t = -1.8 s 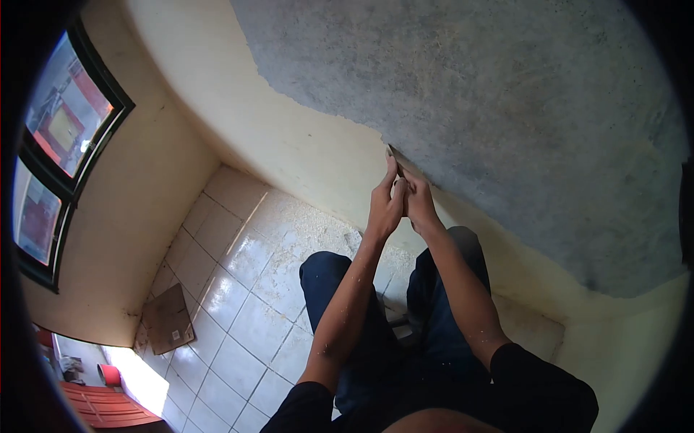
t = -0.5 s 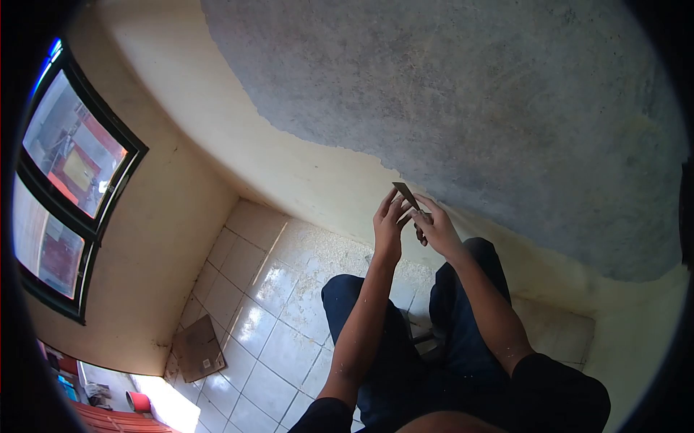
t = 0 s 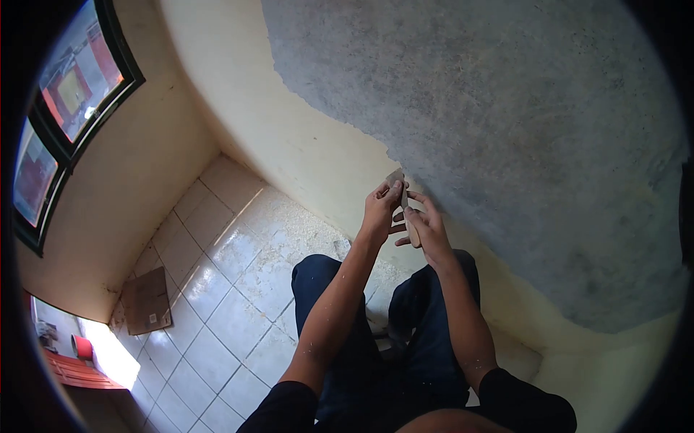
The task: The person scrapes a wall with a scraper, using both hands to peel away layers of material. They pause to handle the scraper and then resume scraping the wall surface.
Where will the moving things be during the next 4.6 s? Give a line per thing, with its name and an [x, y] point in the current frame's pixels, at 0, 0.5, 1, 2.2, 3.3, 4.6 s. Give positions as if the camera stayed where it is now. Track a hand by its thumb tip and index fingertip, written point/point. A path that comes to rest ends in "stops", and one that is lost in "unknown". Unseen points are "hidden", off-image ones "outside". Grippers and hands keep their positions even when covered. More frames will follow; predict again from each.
metal scraper with wooden handle: [404, 204] [400, 170] [393, 170] [393, 170] [396, 169] [383, 166]
left hand: [400, 184]/[405, 182] [387, 171]/[376, 154] [400, 181]/[384, 154] [391, 178]/[385, 156] [397, 183]/[388, 152] [381, 172]/[373, 150]
right hand: [408, 209]/[406, 193] [402, 173]/[399, 160] [397, 170]/[396, 160] [394, 178]/[394, 163] [394, 176]/[395, 157] [385, 173]/[381, 159]

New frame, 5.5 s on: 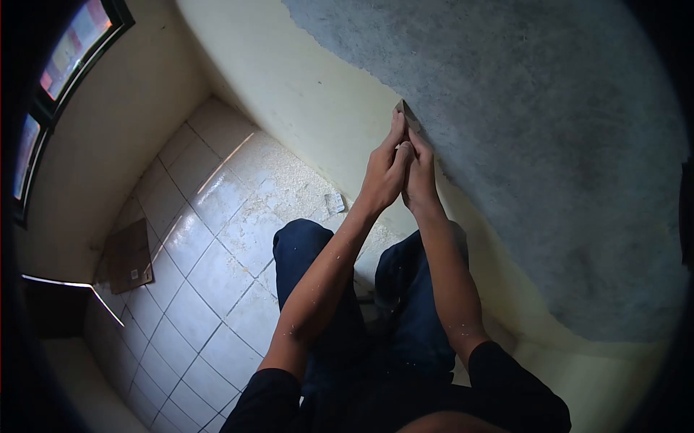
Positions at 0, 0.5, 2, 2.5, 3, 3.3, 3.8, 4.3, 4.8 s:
metal scraper with wooden handle: [407, 130] [422, 147] [422, 146] [428, 162] [429, 160] [430, 162] [422, 156] [439, 160] [433, 151]
left hand: [406, 145]/[402, 116] [425, 160]/[418, 125] [429, 161]/[415, 130] [435, 174]/[421, 143] [434, 175]/[422, 141] [436, 175]/[423, 143] [436, 168]/[421, 137] [444, 173]/[436, 135] [434, 173]/[425, 131]
right hand: [405, 142]/[401, 124] [418, 153]/[418, 129] [423, 158]/[414, 141] [431, 169]/[422, 155] [432, 170]/[422, 155] [433, 170]/[422, 155] [425, 164]/[416, 146] [438, 165]/[432, 147] [434, 162]/[429, 140]

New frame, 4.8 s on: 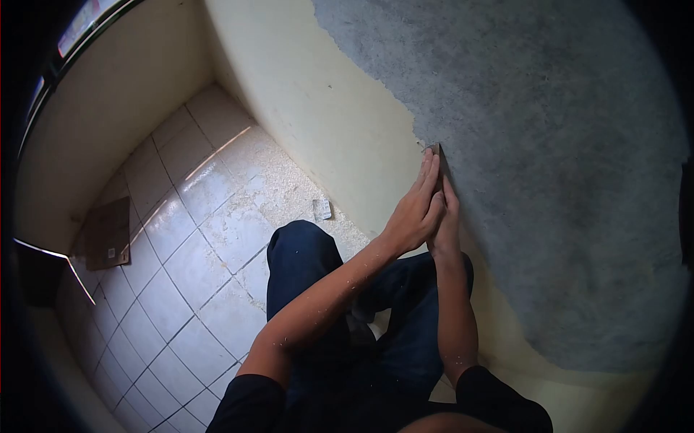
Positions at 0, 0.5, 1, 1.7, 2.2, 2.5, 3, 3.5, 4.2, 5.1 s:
left hand: [436, 195]/[433, 153] [420, 184]/[422, 143] [433, 195]/[429, 159] [427, 190]/[427, 155] [426, 190]/[426, 152] [433, 199]/[431, 160] [432, 194]/[427, 159] [425, 185]/[420, 152] [429, 195]/[428, 158] [421, 192]/[422, 155]
right hand: [436, 184]/[434, 162] [418, 174]/[422, 151] [428, 182]/[428, 161] [426, 179]/[426, 159] [426, 180]/[430, 155] [432, 187]/[434, 163] [429, 184]/[430, 160] [425, 175]/[421, 156] [427, 187]/[427, 164] [421, 181]/[420, 160]

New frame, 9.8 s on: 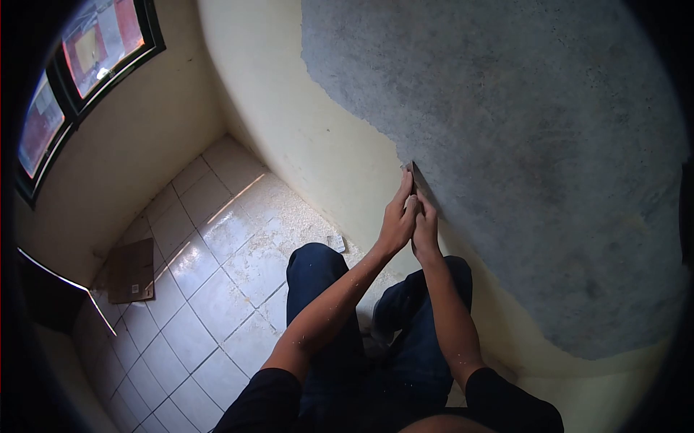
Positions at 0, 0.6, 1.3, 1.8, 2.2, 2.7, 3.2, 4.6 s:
metal scraper with wooden handle: [414, 188] [401, 182] [407, 187] [411, 190] [397, 179] [360, 192] [365, 198] [393, 209]
left hand: [413, 196]/[408, 172] [400, 194]/[397, 168] [404, 199]/[401, 173] [406, 199]/[404, 171] [398, 189]/[395, 167] [338, 173]/[349, 164] [347, 173]/[358, 164] [379, 179]/[393, 186]
right hand: [414, 199]/[410, 185] [399, 188]/[399, 172] [402, 194]/[403, 176] [402, 190]/[402, 175] [395, 192]/[395, 175] [396, 197]/[393, 189] [456, 192]/[438, 202] [408, 206]/[406, 194]

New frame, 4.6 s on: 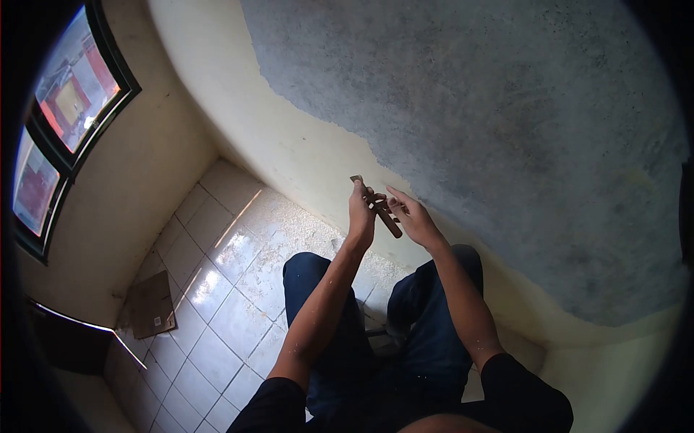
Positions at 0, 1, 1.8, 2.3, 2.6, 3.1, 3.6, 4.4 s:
metal scraper with wooden handle: [376, 207] [426, 210] [420, 205] [404, 193] [414, 203] [409, 196] [387, 179] [385, 180]
left hand: [356, 179]/[372, 183] [417, 213]/[412, 192] [419, 224]/[410, 193] [402, 207]/[392, 180] [414, 213]/[401, 185] [410, 205]/[397, 180] [384, 186]/[376, 166] [381, 185]/[378, 165]
right hand: [390, 201]/[387, 189] [425, 211]/[423, 201] [421, 205]/[416, 203] [405, 194]/[399, 194] [419, 205]/[415, 197] [414, 200]/[409, 190] [392, 186]/[387, 175] [387, 189]/[385, 176]

